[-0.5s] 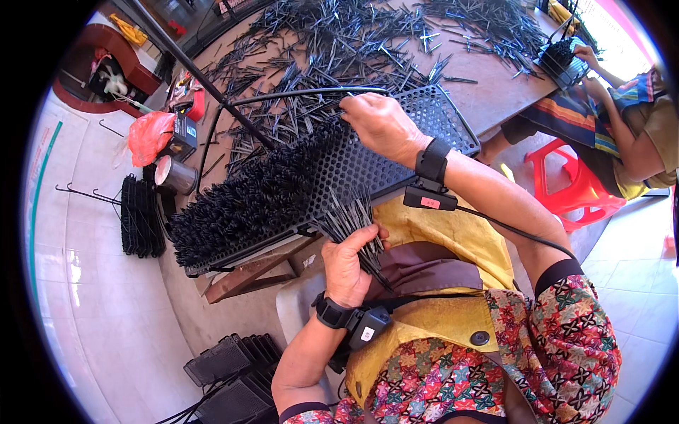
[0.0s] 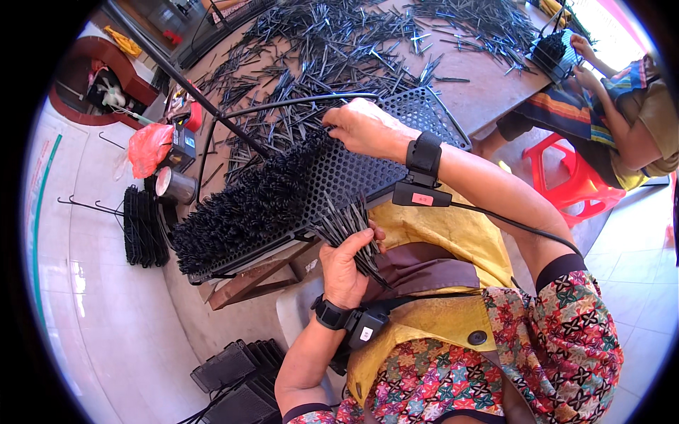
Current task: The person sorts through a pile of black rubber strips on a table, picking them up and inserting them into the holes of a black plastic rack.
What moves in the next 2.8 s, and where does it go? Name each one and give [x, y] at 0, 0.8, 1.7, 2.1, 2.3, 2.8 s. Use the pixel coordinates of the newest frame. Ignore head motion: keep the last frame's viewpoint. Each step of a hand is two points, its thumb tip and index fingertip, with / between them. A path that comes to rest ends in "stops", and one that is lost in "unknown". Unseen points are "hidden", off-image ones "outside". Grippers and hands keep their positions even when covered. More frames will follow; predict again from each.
single black rubber strip: hidden [366, 210] [370, 210] [359, 109] [351, 116] hidden
right hand: [331, 133]/[326, 121] [381, 127]/[384, 120] [362, 184]/[363, 182] [362, 87]/[368, 82] [349, 105]/[355, 101] [362, 191]/[360, 184]

